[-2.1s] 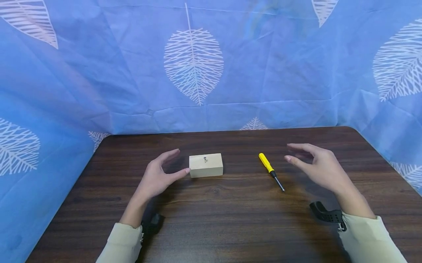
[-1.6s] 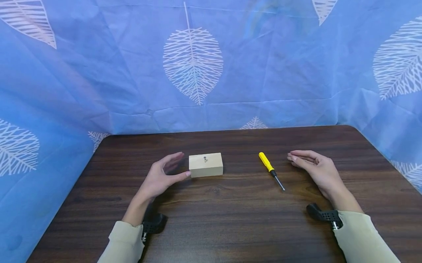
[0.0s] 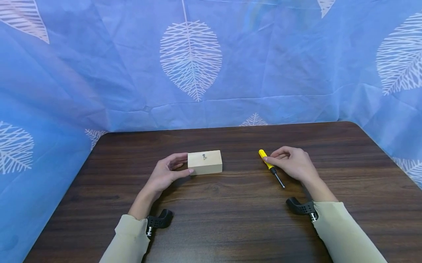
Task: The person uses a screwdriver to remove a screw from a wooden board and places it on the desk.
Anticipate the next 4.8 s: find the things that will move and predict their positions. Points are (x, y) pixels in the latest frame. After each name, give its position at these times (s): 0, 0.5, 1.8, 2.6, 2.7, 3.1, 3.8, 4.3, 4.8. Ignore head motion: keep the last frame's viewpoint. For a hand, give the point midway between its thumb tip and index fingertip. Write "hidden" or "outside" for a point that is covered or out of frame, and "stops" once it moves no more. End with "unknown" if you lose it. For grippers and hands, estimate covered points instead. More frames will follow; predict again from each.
yellow-handled screwdriver: (270, 165) (269, 165) (258, 143) (231, 135) (231, 134) (223, 132) (215, 131) (202, 133) (202, 136)
right hand: (272, 158) (270, 160) (263, 139) (238, 130) (237, 130) (229, 129) (221, 128) (206, 131) (203, 135)

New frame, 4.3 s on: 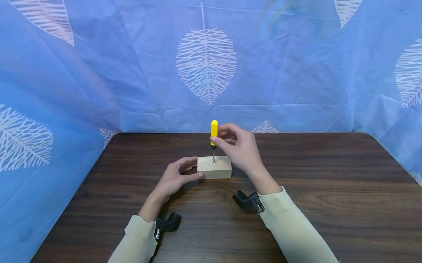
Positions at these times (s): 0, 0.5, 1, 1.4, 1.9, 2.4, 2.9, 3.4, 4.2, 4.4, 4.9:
right hand: (218, 136) (214, 140) (212, 141) stops

